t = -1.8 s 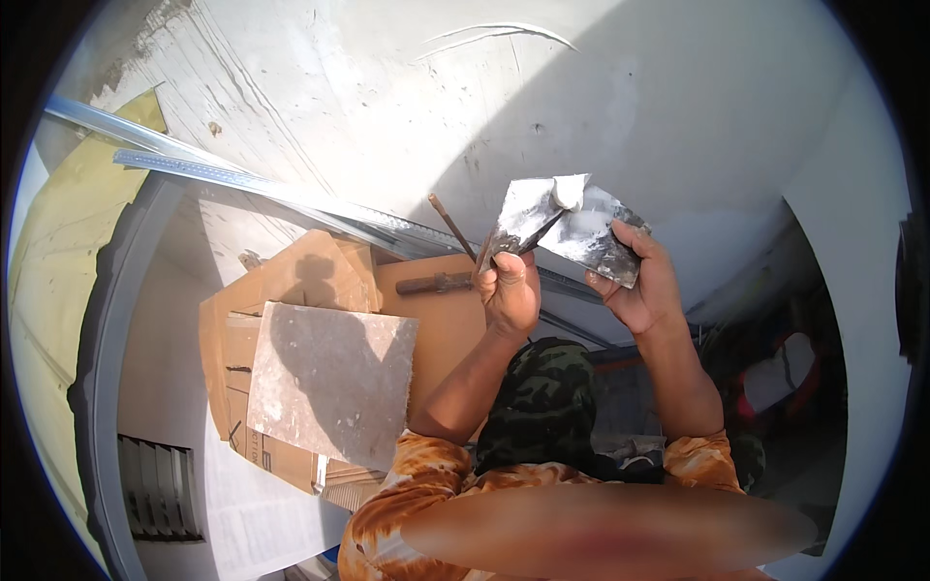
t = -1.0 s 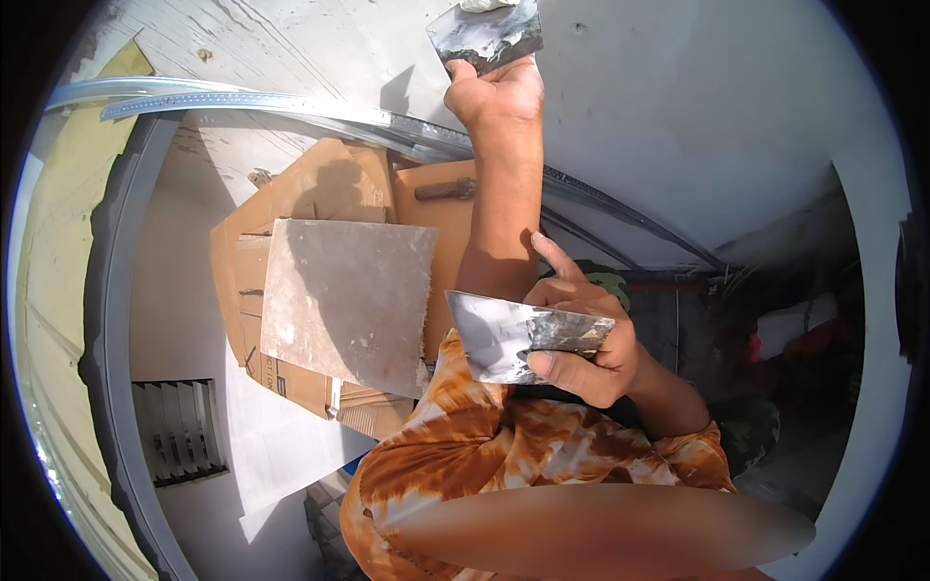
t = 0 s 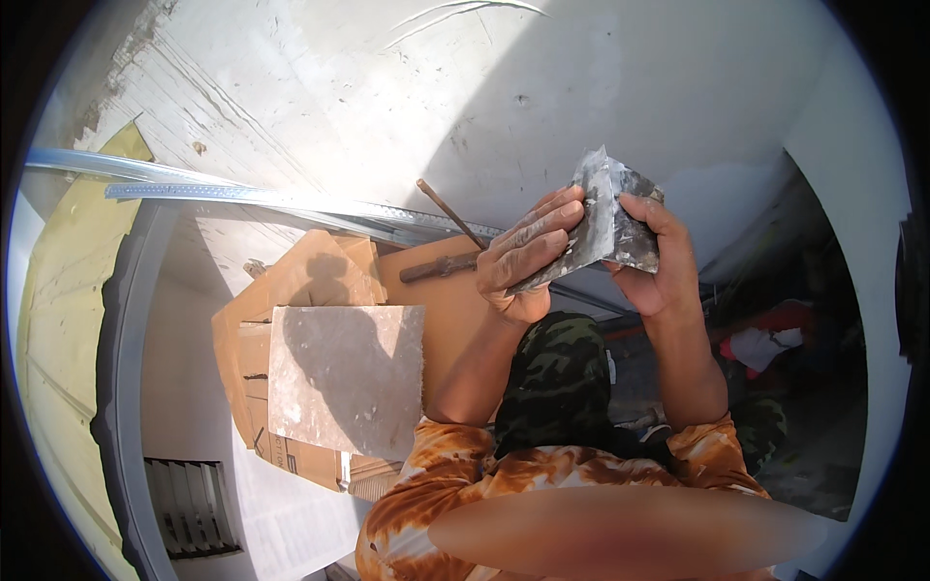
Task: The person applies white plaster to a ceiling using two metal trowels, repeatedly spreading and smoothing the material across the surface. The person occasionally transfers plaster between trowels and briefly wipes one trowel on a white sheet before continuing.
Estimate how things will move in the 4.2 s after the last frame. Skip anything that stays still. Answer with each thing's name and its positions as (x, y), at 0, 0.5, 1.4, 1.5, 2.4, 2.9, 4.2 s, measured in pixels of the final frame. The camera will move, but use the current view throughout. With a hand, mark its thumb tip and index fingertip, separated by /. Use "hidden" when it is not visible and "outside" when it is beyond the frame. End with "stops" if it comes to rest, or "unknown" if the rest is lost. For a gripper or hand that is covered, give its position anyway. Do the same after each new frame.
flat metal plastering trowel: (570, 240) (528, 211) (585, 240) (554, 242) (344, 162) (279, 96) (269, 109)
flat metal plastering trowel: (625, 215) (584, 229) (673, 192) (678, 171) (560, 93) (369, 70) (404, 55)
left hand: (547, 277)/(564, 229) (495, 202)/(521, 186) (561, 263)/(581, 242) (535, 233)/(545, 220) (307, 184)/(320, 163) (247, 115)/(261, 103) (242, 120)/(253, 108)
right hand: (629, 198)/(615, 190) (600, 239)/(583, 211) (694, 173)/(666, 162) (701, 195)/(673, 162) (599, 92)/(549, 93) (386, 86)/(365, 82) (416, 83)/(393, 76)

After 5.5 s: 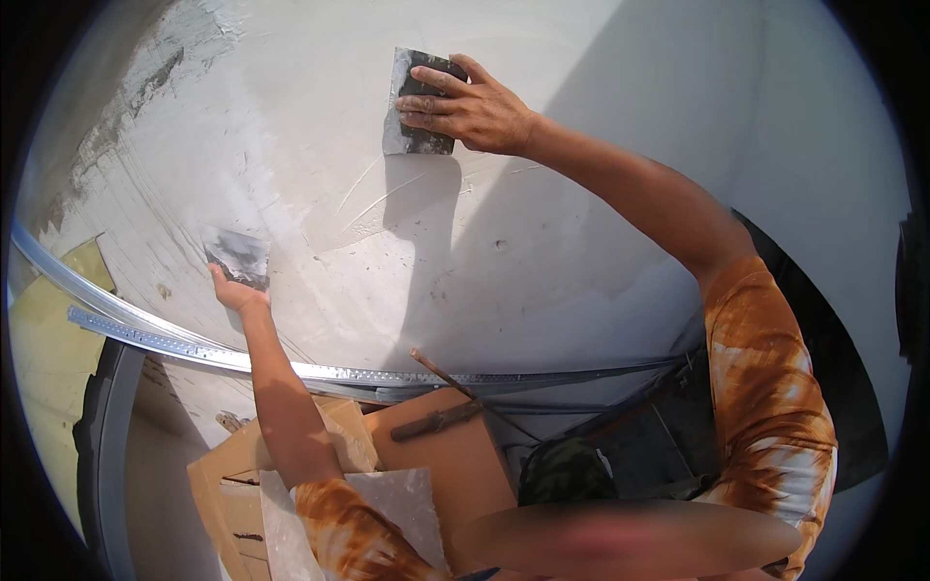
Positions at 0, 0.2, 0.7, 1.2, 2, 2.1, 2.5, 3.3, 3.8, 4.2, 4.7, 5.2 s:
flat metal plastering trowel: (238, 257) (237, 256) (240, 252) (231, 260) (233, 256) (232, 257) (233, 260) (233, 257) (237, 255) (234, 257) (232, 259) (511, 301)
flat metal plastering trowel: (424, 102) (581, 94) (359, 217) (555, 124) (337, 226) (399, 201) (618, 185) (473, 178) (576, 202) (323, 216) (596, 183) (669, 273)
left hand: (208, 264)/(219, 252) (206, 264)/(218, 249) (208, 263)/(219, 248) (207, 268)/(217, 254) (204, 264)/(214, 251) (206, 267)/(217, 256) (204, 264)/(215, 252) (206, 265)/(216, 253) (206, 265)/(215, 250) (209, 268)/(219, 257) (208, 267)/(217, 254) (459, 283)/(483, 268)
right hand: (440, 117)/(407, 120) (607, 109)/(577, 85) (370, 244)/(350, 241) (570, 136)/(539, 130) (353, 258)/(338, 242) (403, 230)/(385, 215) (630, 198)/(611, 184) (481, 200)/(462, 200) (594, 216)/(568, 205) (348, 241)/(335, 232) (608, 197)/(588, 183) (685, 295)/(669, 265)

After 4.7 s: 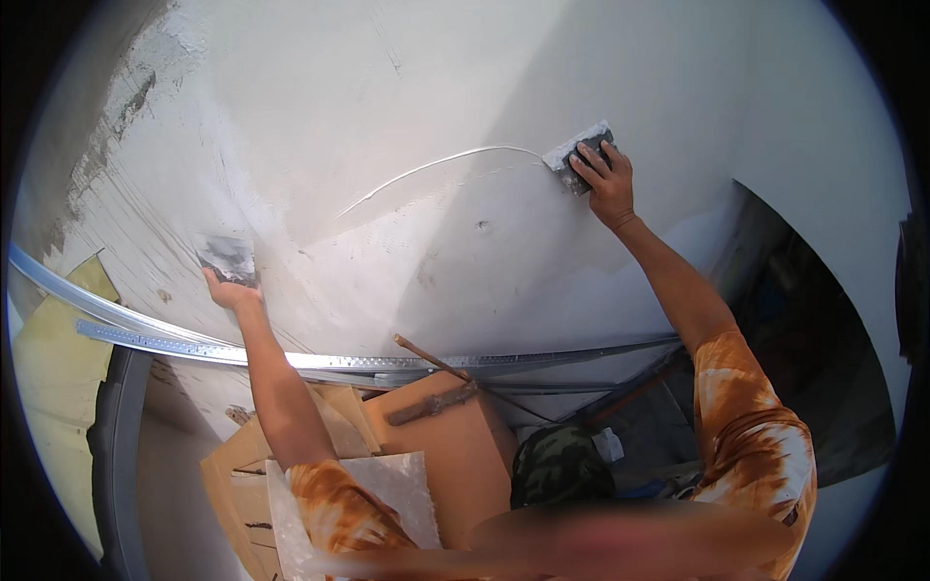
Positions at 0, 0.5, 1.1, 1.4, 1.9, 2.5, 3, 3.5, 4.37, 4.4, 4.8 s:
flat metal plastering trowel: (227, 259) (488, 283) (539, 357) (377, 286) (234, 209) (234, 218) (236, 219) (231, 224) (230, 232) (228, 231) (234, 223)
flat metal plastering trowel: (581, 157) (648, 248) (602, 334) (617, 250) (334, 265) (594, 170) (299, 226) (587, 135) (527, 143) (548, 142) (467, 196)
left hand: (204, 268)/(213, 255) (432, 267)/(458, 251) (551, 388)/(553, 351) (355, 308)/(366, 293) (196, 232)/(210, 219) (198, 231)/(211, 211) (198, 235)/(209, 218) (198, 235)/(211, 218) (195, 239)/(207, 225) (195, 239)/(207, 226) (199, 235)/(210, 217)
right hand: (595, 171)/(572, 158) (666, 272)/(648, 240) (619, 315)/(604, 311) (661, 228)/(616, 232) (352, 284)/(340, 277) (607, 181)/(581, 164) (317, 247)/(304, 238) (598, 146)/(573, 128) (529, 161)/(502, 156) (562, 152)/(534, 146) (488, 208)/(465, 211)

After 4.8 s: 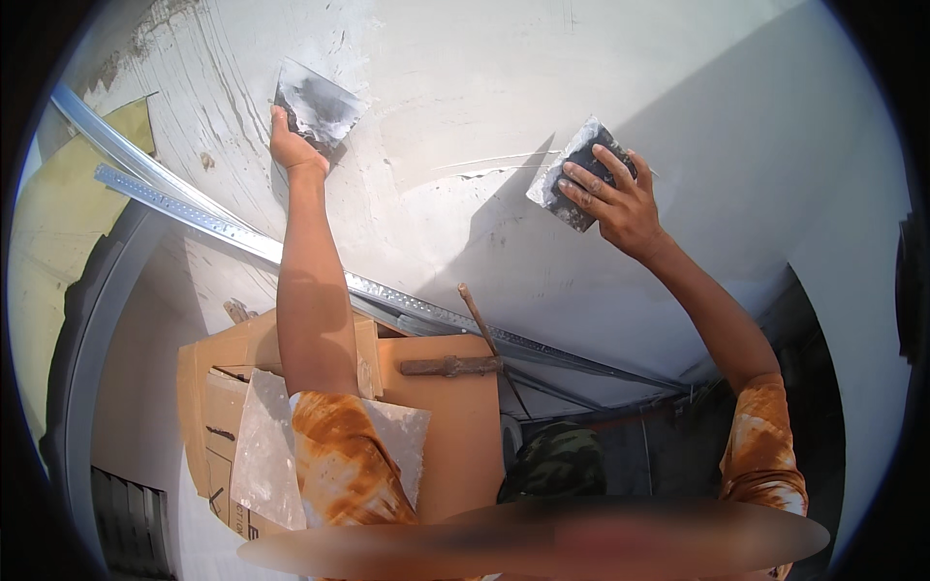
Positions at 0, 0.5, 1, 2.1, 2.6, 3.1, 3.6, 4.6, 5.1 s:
flat metal plastering trowel: (315, 109) (324, 106) (305, 115) (297, 116) (306, 111) (299, 114) (286, 118) (579, 306) (460, 204)
flat metal plastering trowel: (581, 174) (524, 129) (557, 104) (598, 150) (625, 229) (518, 166) (678, 250) (639, 325) (704, 295)
left hand: (273, 107)/(290, 94) (277, 107)/(295, 94) (272, 113)/(290, 96) (268, 113)/(286, 98) (267, 112)/(284, 101) (265, 108)/(280, 97) (260, 113)/(273, 104) (538, 276)/(555, 261) (434, 216)/(443, 209)
right hand: (596, 194)/(573, 187) (538, 153)/(507, 148) (571, 130)/(539, 120) (602, 173)/(579, 161) (637, 243)/(618, 230) (517, 196)/(503, 181) (689, 267)/(680, 248) (652, 352)/(645, 322) (741, 305)/(701, 289)

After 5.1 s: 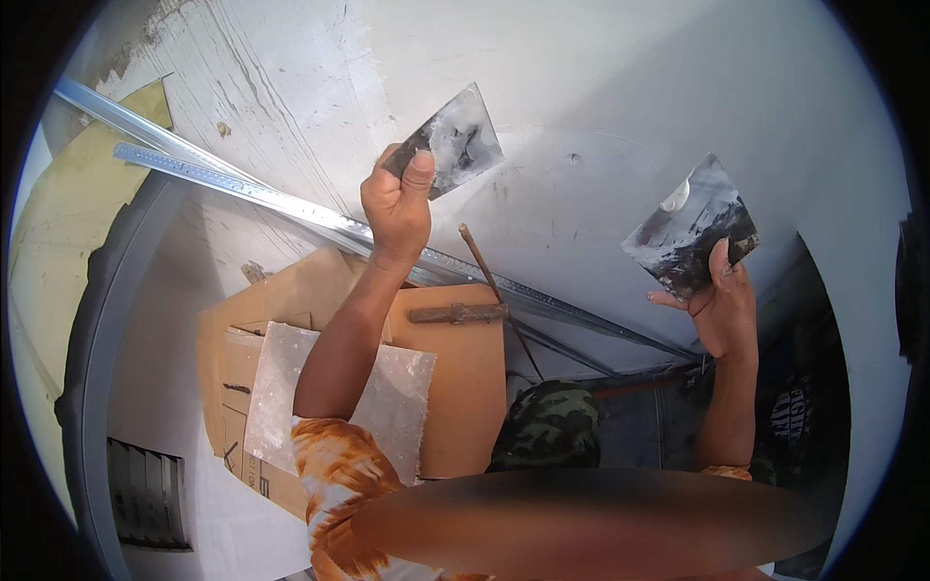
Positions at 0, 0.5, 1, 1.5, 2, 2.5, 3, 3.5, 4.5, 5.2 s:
flat metal plastering trowel: (450, 142) (336, 64) (336, 66) (325, 75) (321, 75) (320, 77) (323, 77) (326, 75) (334, 76) (337, 75)
flat metal plastering trowel: (692, 229) (432, 156) (541, 157) (585, 138) (561, 176) (546, 116) (634, 205) (514, 134) (564, 135) (466, 162)
left hand: (426, 152)/(437, 149) (290, 68)/(308, 58) (287, 69)/(302, 60) (285, 70)/(295, 65) (284, 71)/(292, 66) (286, 72)/(288, 73) (286, 72)/(294, 66) (289, 71)/(296, 67) (289, 70)/(300, 64) (291, 69)/(304, 63)
right hand: (730, 238)/(690, 225) (445, 177)/(432, 165) (555, 175)/(533, 162) (597, 155)/(576, 140) (571, 197)/(554, 183) (547, 135)/(527, 123) (642, 220)/(632, 201) (510, 160)/(494, 145) (549, 162)/(551, 128) (477, 189)/(457, 180)

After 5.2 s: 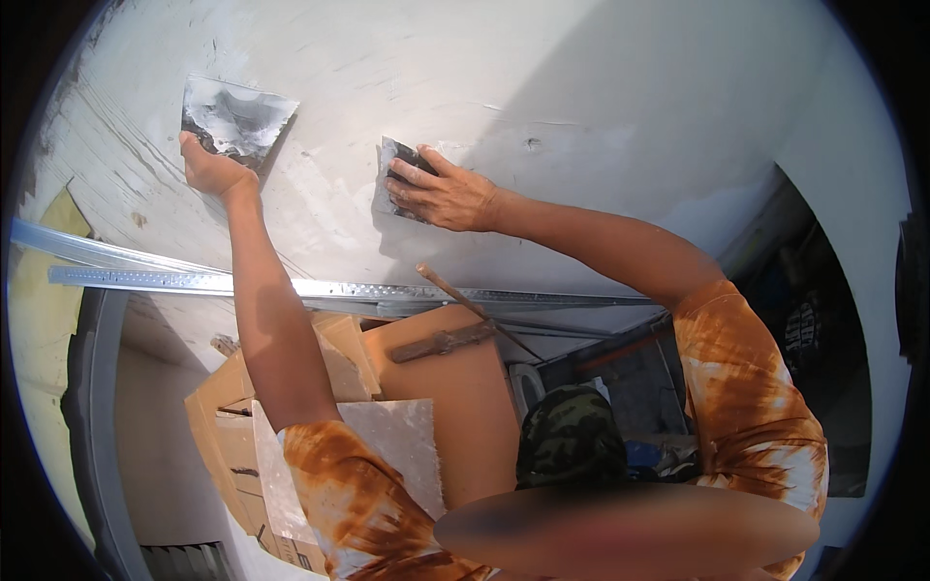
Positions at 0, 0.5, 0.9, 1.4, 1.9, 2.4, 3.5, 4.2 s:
flat metal plastering trowel: (407, 179) (582, 196) (623, 138) (509, 204) (566, 129) (537, 64) (535, 194) (594, 140)
right hand: (427, 206)/(402, 202) (597, 215)/(586, 189) (604, 148)/(620, 121) (525, 228)/(508, 198) (574, 140)/(571, 121) (548, 66)/(543, 55) (561, 201)/(543, 200) (611, 156)/(605, 143)

